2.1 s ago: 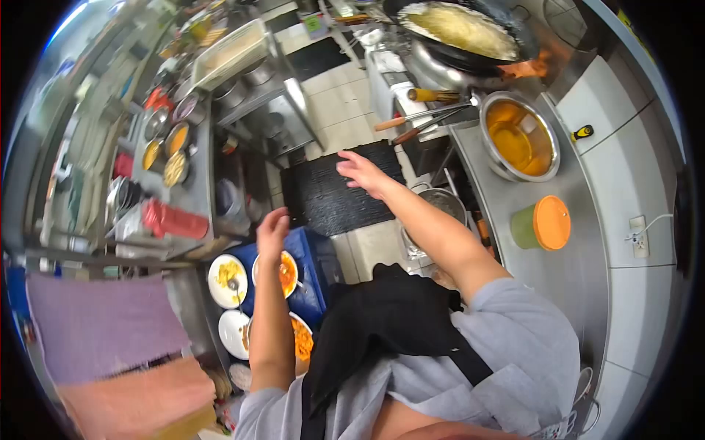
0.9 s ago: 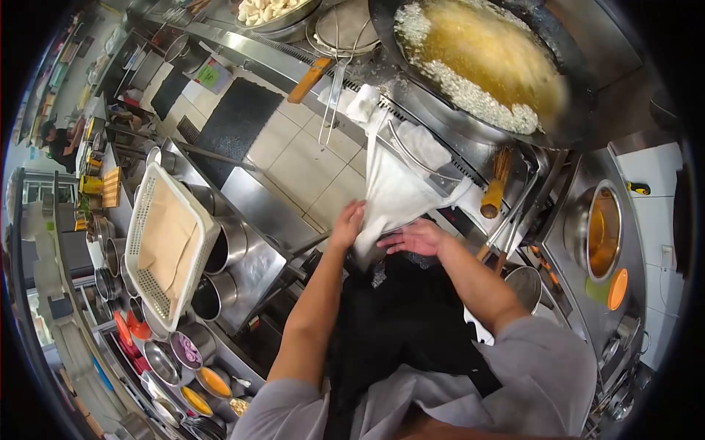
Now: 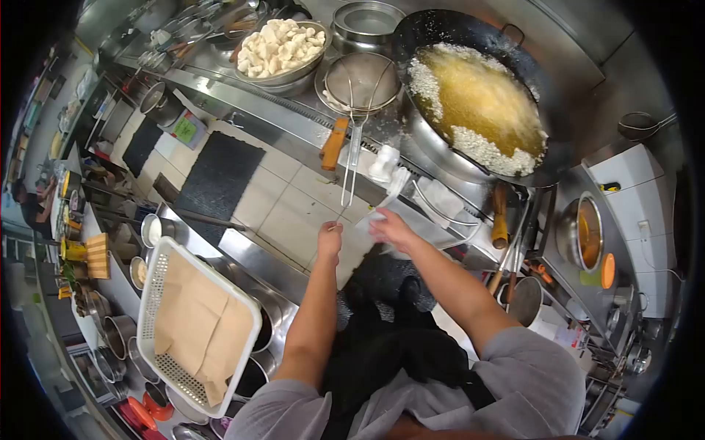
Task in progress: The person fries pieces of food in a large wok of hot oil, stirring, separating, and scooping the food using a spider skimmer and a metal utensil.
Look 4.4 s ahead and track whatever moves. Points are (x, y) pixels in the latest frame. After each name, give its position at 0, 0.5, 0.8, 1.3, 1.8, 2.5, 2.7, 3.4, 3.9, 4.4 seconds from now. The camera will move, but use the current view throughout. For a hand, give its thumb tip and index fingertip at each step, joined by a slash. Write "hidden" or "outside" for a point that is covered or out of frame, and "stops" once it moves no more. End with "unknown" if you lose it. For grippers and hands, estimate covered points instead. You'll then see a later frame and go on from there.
mesh skimmer with metal handle: (361, 85) (362, 81) (339, 78) (565, 94) (542, 148) (455, 96) (454, 67) (498, 54) (512, 66) (486, 34)
wooden-handled spider strainer of food pieces: (350, 99) (350, 99) (367, 81) (369, 110) (369, 112) (323, 39) (289, 25) (280, 10) outside (236, 10)
white towel: (405, 223) (422, 224) stops
left hand: (342, 226)/(338, 224) (302, 173)/(304, 171) (332, 140)/(337, 140) (372, 180)/(370, 174) (373, 204)/(369, 192) (342, 139)/(339, 131) (301, 86)/(300, 84) (287, 53)/(287, 52) (273, 29)/(274, 30) (237, 31)/(237, 33)
right hand: (371, 222)/(375, 212) (365, 184)/(374, 174) (388, 233)/(394, 222) (608, 224)/(609, 192) (611, 204)/(598, 185) (528, 151)/(515, 137) (507, 130)/(501, 119) (530, 130)/(526, 122) (535, 139)/(532, 133) (501, 102)/(505, 102)

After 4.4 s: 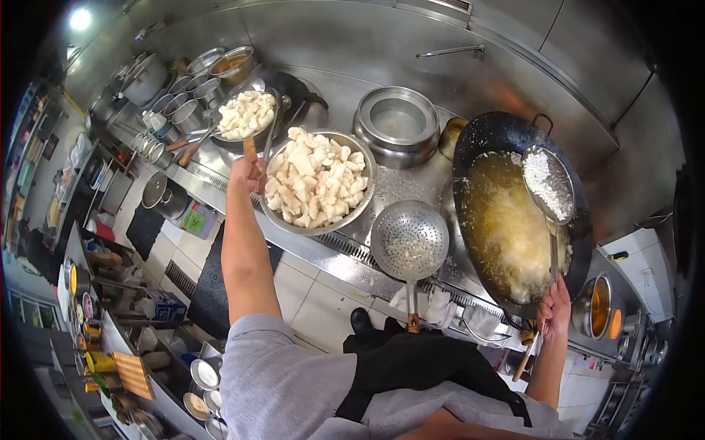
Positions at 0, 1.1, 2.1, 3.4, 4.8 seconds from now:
mesh skimmer with metal handle: (549, 188) (525, 176) (480, 284) (610, 250) (547, 238)
wooden-handled spider strainer of food pieces: (247, 115) (252, 102) stops
perforated steel ladle with wooden handle: (410, 242) (410, 242) (413, 273) (433, 278) (453, 312)
left hand: (257, 155)/(257, 156) (246, 138)/(248, 145) (403, 331)/(390, 320) (419, 348)/(413, 335) (396, 358)/(375, 349)
right hand: (555, 284)/(556, 272) (537, 280)/(539, 265) (508, 350)/(498, 329) (600, 303)/(605, 288) (541, 296)/(537, 280)

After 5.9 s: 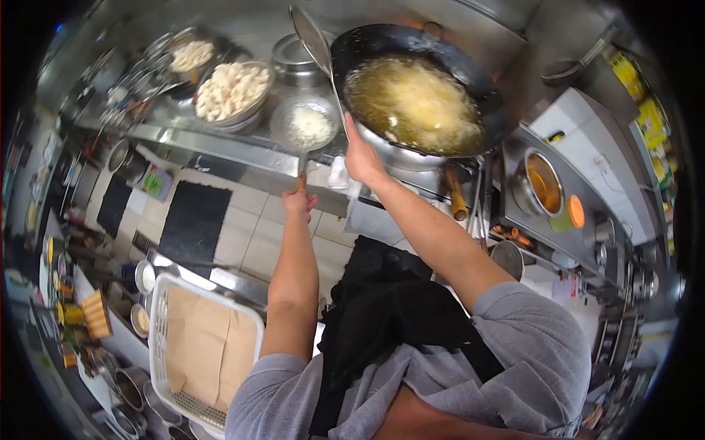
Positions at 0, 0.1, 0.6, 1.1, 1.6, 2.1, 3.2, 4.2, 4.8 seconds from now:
mesh skimmer with metal handle: (314, 45) (360, 19) (494, 89) (424, 98) (425, 74) (445, 86) (493, 85) (294, 109) (415, 18)
left hand: (303, 188)/(297, 189) (304, 191)/(300, 190) (317, 226)/(313, 219) (344, 259)/(341, 255) (333, 262)/(333, 253) (331, 264)/(336, 254) (379, 304)/(376, 290) (320, 261)/(320, 245) (356, 186)/(356, 175)
right hand: (357, 156)/(355, 115) (385, 129)/(389, 92) (530, 129)/(523, 114) (470, 133)/(467, 133) (446, 125)/(445, 122) (452, 144)/(450, 138) (494, 158)/(492, 141) (344, 186)/(337, 163) (422, 108)/(423, 96)

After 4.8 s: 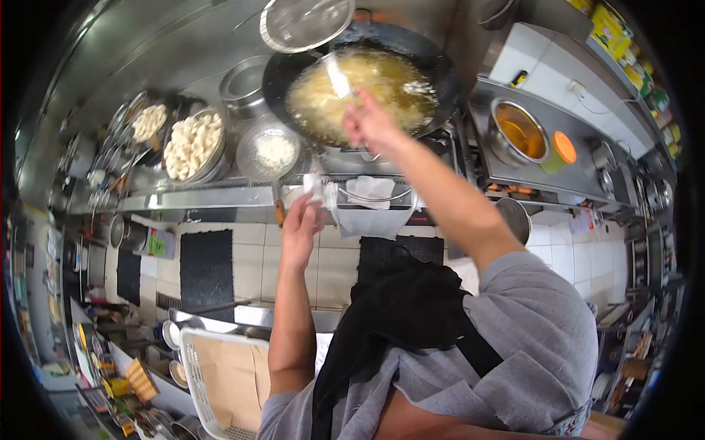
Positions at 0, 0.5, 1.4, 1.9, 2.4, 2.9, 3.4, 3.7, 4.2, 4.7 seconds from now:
mesh skimmer with metal handle: (308, 24) (448, 57) (304, 58) (248, 156) (375, 12) (423, 85) (354, 83) (359, 61) (392, 66) (408, 63)
left hand: (310, 208)/(311, 196) (335, 281)/(332, 274) (321, 296)/(316, 285) (315, 315)/(310, 301) (329, 293)/(326, 280) (348, 313)/(343, 306) (352, 294)/(346, 288) (340, 300)/(335, 293) (328, 295)/(324, 286) (325, 299)/(323, 289)
right hand: (348, 110)/(349, 96) (495, 114)/(488, 90) (359, 127)/(355, 111) (315, 207)/(301, 187) (425, 71)/(417, 51) (481, 93)/(471, 88) (393, 101)/(392, 99) (390, 92)/(386, 89) (412, 106)/(412, 104) (417, 118)/(418, 110)

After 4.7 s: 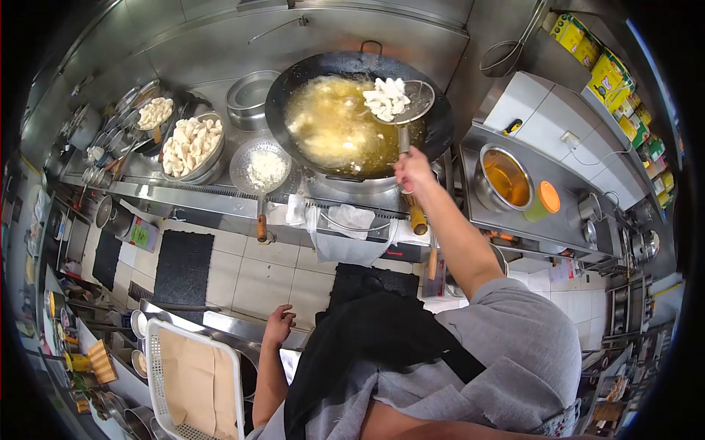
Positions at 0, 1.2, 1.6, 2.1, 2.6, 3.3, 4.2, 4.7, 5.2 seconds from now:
mesh skimmer with metal handle: (403, 102) (395, 84) (263, 90) (244, 139) (383, 71) (415, 138) (360, 98) (392, 98) (270, 95)
left hand: (292, 316)/(291, 306) (358, 179)/(358, 178) (344, 214)/(341, 198) (293, 261)/(292, 245) (344, 192)/(349, 175) (352, 203)/(358, 178) (352, 211)/(354, 182) (354, 210)/(355, 180) (347, 219)/(350, 192)
right hand: (403, 156)/(406, 148) (418, 146)/(417, 134) (315, 175)/(311, 149) (298, 214)/(287, 188) (414, 130)/(410, 112) (478, 169)/(470, 159) (403, 153)/(395, 142) (426, 142)/(420, 135) (335, 162)/(329, 138)

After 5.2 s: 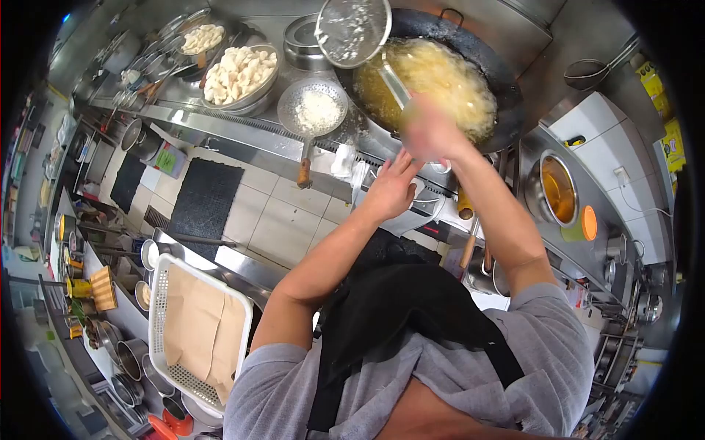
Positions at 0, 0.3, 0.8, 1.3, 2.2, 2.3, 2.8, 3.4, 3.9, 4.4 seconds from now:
mesh skimmer with metal handle: (355, 32) (309, 83) (299, 96) outside (477, 81) (467, 78) (430, 54) (481, 56) (478, 51) (406, 11)
left hand: (408, 188)/(419, 159) (314, 185)/(301, 176) (318, 174)/(313, 174) (338, 149)/(331, 136) (434, 143)/(436, 141) (434, 142)/(437, 140) (435, 146)/(438, 141) (433, 148)/(437, 142) (424, 150)/(431, 140) (318, 180)/(320, 164)
right hand: (415, 124)/(411, 96) (359, 160)/(353, 132) (337, 168)/(333, 143) (452, 106)/(457, 70) (531, 113)/(520, 102) (517, 116)/(505, 108) (451, 95)/(450, 92) (481, 106)/(481, 100) (482, 121)/(481, 109) (431, 123)/(431, 100)

